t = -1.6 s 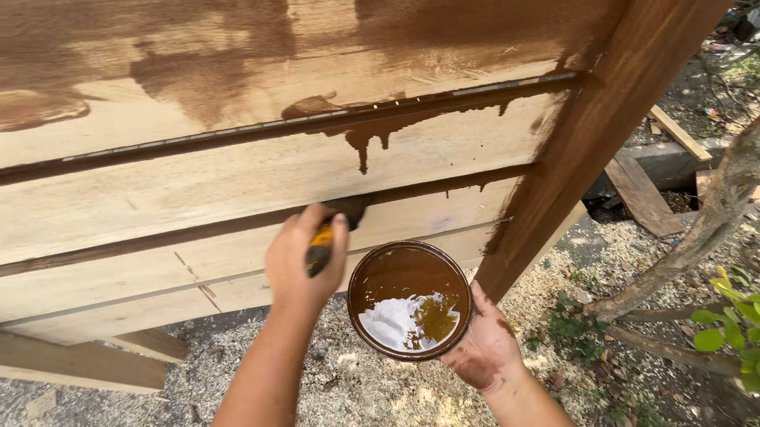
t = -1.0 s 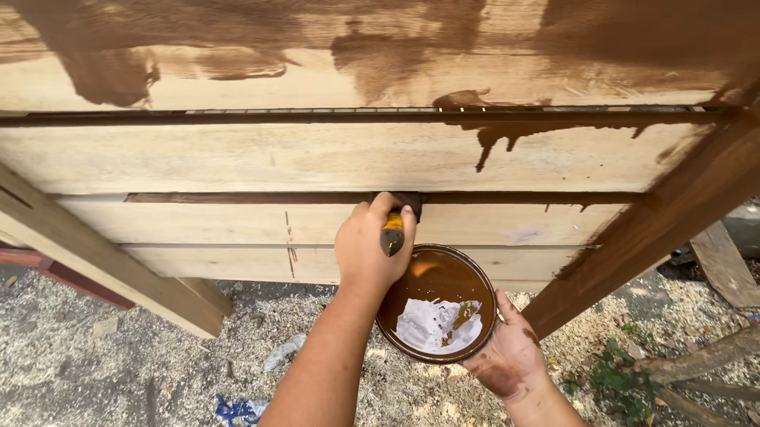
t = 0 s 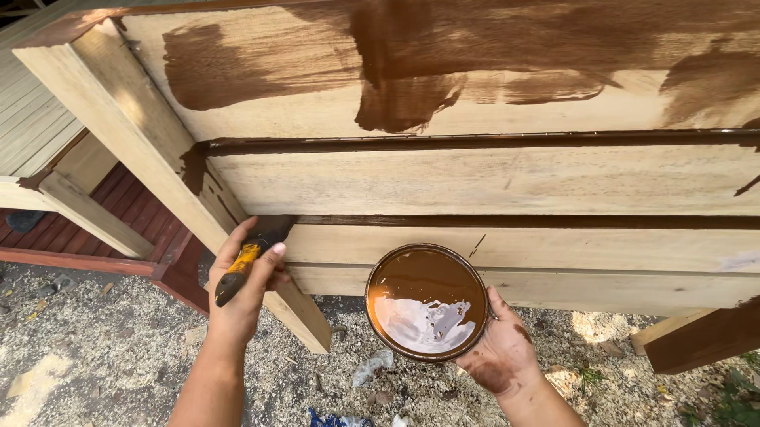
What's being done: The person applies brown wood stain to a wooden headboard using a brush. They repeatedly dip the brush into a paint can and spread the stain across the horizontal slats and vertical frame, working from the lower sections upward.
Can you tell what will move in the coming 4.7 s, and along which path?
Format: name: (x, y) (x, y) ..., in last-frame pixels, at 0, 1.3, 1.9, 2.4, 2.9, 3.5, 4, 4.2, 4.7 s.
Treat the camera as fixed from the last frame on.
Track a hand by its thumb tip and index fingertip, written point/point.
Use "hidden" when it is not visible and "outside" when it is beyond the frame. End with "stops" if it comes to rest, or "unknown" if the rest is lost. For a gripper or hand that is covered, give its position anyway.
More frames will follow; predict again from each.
paintbrush with yellow and black handle: (251, 251) (248, 256) (280, 257) (292, 250) (374, 253) (351, 252) (294, 250) (257, 245) (246, 246)
round can of brown wood stain: (426, 302) (399, 294) (394, 298) (417, 295) (421, 302) (402, 301) (391, 302) (390, 305) (376, 315)
left hand: (279, 251)/(261, 222) (274, 233)/(262, 241) (298, 238)/(285, 241) (315, 225)/(306, 235) (382, 232)/(365, 233) (367, 240)/(348, 241) (312, 232)/(291, 239) (273, 223)/(251, 225) (258, 224)/(245, 228)
right hand: (493, 285)/(447, 287) (455, 260)/(415, 275) (451, 268)/(412, 281) (473, 267)/(433, 272) (477, 278)/(437, 282) (460, 274)/(419, 283) (451, 272)/(411, 282) (448, 276)/(409, 284) (434, 279)/(392, 300)

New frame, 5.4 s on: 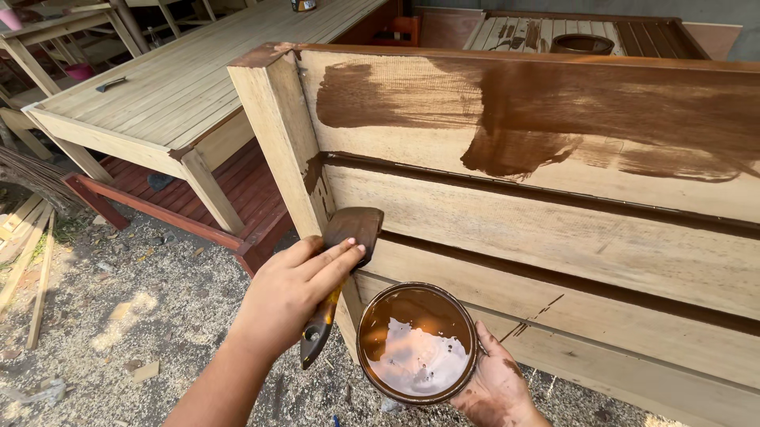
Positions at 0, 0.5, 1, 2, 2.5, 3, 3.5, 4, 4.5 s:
paintbrush with yellow and black handle: (337, 279) (329, 219) (311, 209) (318, 219) (346, 201) (552, 247) (312, 289) (353, 278) (352, 262)
round can of brown wood stain: (417, 344) (413, 333) (400, 333) (400, 332) (413, 328) (404, 327) (422, 339) (437, 346) (432, 348)
left hand: (330, 287)/(355, 244) (323, 225)/(347, 194) (310, 211)/(323, 178) (311, 224)/(325, 189) (344, 205)/(348, 177) (537, 255)/(553, 228) (310, 295)/(322, 259) (348, 283)/(359, 251) (346, 265)/(353, 243)
right hand: (483, 324)/(437, 330) (480, 311)/(435, 316) (464, 310)/(419, 311) (463, 308)/(415, 316) (478, 311)/(434, 315) (471, 316)/(442, 313) (485, 321)/(443, 325) (506, 333)/(463, 336) (497, 329)/(451, 333)

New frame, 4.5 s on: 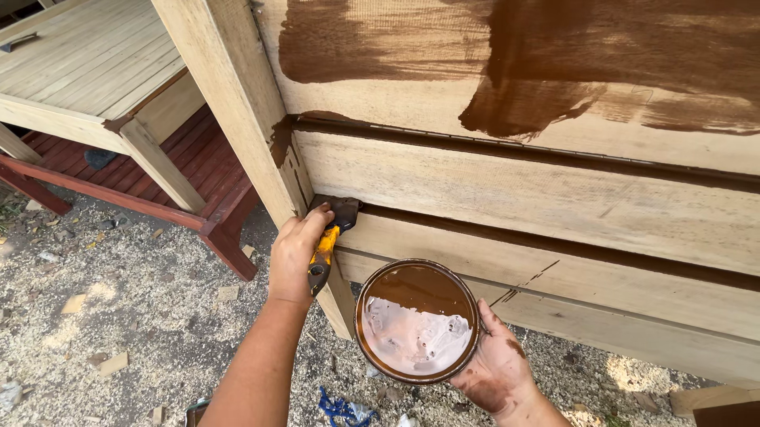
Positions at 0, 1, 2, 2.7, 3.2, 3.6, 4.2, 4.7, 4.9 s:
paintbrush with yellow and black handle: (328, 238) (314, 249) (278, 236) (298, 171) (285, 191) (280, 278) (370, 304) (599, 374) (668, 395)
round can of brown wood stain: (417, 321) (420, 319) (410, 314) (409, 311) (414, 316) (449, 322) (547, 400) outside outside
left hand: (321, 242)/(327, 218) (315, 247)/(319, 223) (286, 234)/(283, 202) (297, 169)/(298, 140) (290, 190)/(284, 162) (300, 270)/(294, 261) (355, 288)/(372, 299) (595, 388)/(627, 367) (673, 402)/(696, 379)
right hand: (483, 297)/(436, 305) (488, 300)/(443, 303) (479, 294)/(432, 302) (479, 285)/(428, 294) (486, 299)/(438, 306) (523, 313)/(477, 309) (639, 420)/(578, 391) outside outside

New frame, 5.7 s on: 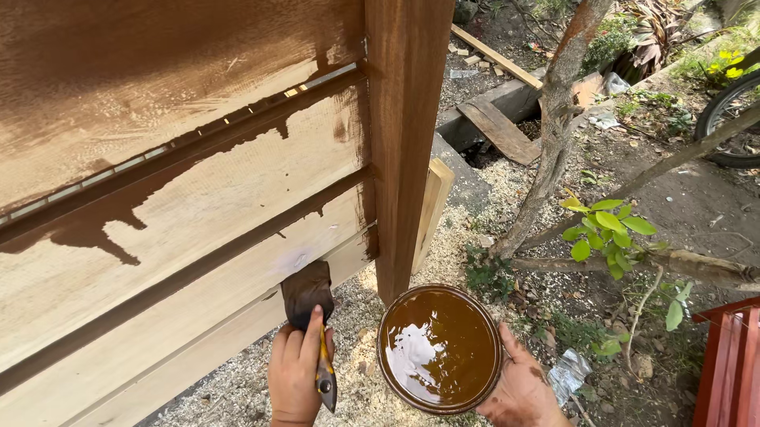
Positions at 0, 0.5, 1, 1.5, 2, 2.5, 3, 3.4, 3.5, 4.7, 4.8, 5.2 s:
paintbrush with yellow and black handle: (317, 330) (317, 323) (324, 316) (373, 273) (373, 263) (356, 275) (364, 283) (380, 265) (382, 260) (249, 344) (270, 328) (302, 311)
round can of brown wood stain: (439, 349) (428, 344) (454, 327) (483, 314) (489, 313) (485, 304) (471, 289) (470, 289) (471, 290) (467, 289) (471, 287) (458, 287)
left hand: (328, 331)/(318, 307) (316, 348)/(328, 305) (320, 317)/(334, 322) (366, 269)/(383, 273) (368, 257)/(385, 266) (342, 279)/(367, 278) (352, 277)/(378, 286) (371, 259)/(394, 271) (368, 260)/(391, 272) (236, 347)/(266, 343) (264, 329)/(290, 327) (289, 311)/(315, 314)
right hand: (506, 325)/(468, 331) (493, 320)/(454, 314) (520, 303)/(473, 302) (538, 284)/(504, 287) (547, 283)/(510, 286) (548, 286)/(516, 269) (519, 261)/(487, 269) (523, 265)/(495, 262) (521, 264)/(495, 260) (530, 262)/(499, 254) (529, 263)/(497, 255) (517, 264)/(487, 252)

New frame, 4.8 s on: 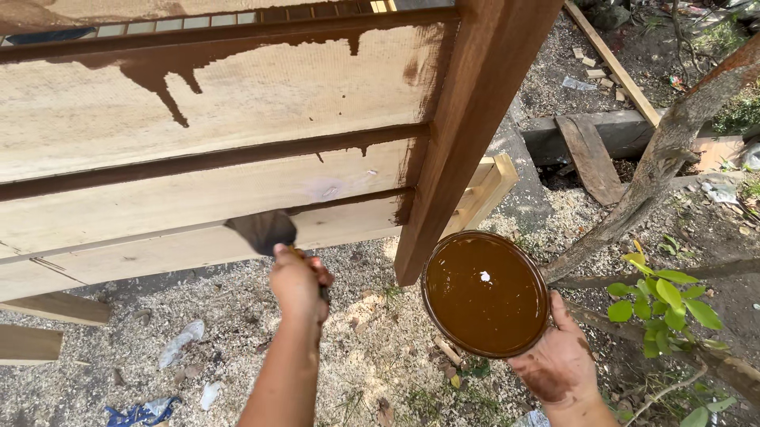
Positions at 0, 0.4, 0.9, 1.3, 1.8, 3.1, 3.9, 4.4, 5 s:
paintbrush with yellow and black handle: (285, 249) (318, 247) (335, 245) (287, 251) (340, 243) (138, 280) (202, 270) (221, 267) (234, 259)
round can of brown wood stain: (486, 294) (472, 288) (469, 284) (465, 287) (445, 284) (323, 305) (348, 305) (353, 296) (406, 301)
left hand: (280, 247)/(303, 256) (308, 242)/(329, 255) (331, 240)/(346, 261) (273, 245)/(290, 262) (332, 237)/(344, 258) (128, 273)/(144, 297) (193, 260)/(204, 284) (210, 257)/(222, 278) (226, 250)/(246, 266)
right hand: (557, 298)/(527, 275) (543, 291)/(517, 267) (542, 273)/(508, 259) (537, 275)/(503, 260) (513, 273)/(477, 260) (393, 301)/(356, 290) (418, 298)/(384, 282) (425, 290)/(395, 275) (473, 303)/(443, 284)

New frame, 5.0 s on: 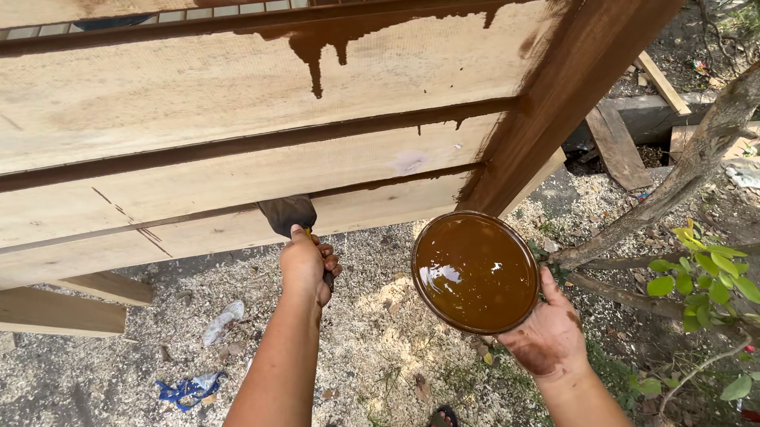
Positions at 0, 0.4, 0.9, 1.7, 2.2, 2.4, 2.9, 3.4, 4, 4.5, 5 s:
paintbrush with yellow and black handle: (304, 235) (285, 243) (217, 255) (182, 267) (147, 279) (189, 270) (119, 272) (63, 286) outside (74, 276) (9, 293)
round can of brown wood stain: (475, 273) (461, 257) (404, 263) (333, 260) (329, 260) (330, 259) (309, 254) (250, 266) (209, 279) (187, 280) (188, 286)
left hand: (295, 226)/(315, 241) (270, 234)/(288, 250) (206, 248)/(223, 263) (168, 261)/(182, 281) (142, 272)/(162, 290) (179, 261)/(198, 279) (110, 262)/(127, 279) (51, 275)/(69, 295) outside/(7, 295) (58, 263)/(79, 284) (37, 362)/(34, 274)
right hand: (544, 273)/(512, 256) (530, 250)/(500, 236) (466, 251)/(435, 239) (396, 249)/(365, 237) (390, 238)/(355, 238) (392, 238)/(354, 237) (367, 231)/(328, 232) (311, 254)/(274, 248) (270, 267)/(232, 262) (249, 262)/(208, 263) (248, 261)/(210, 267)

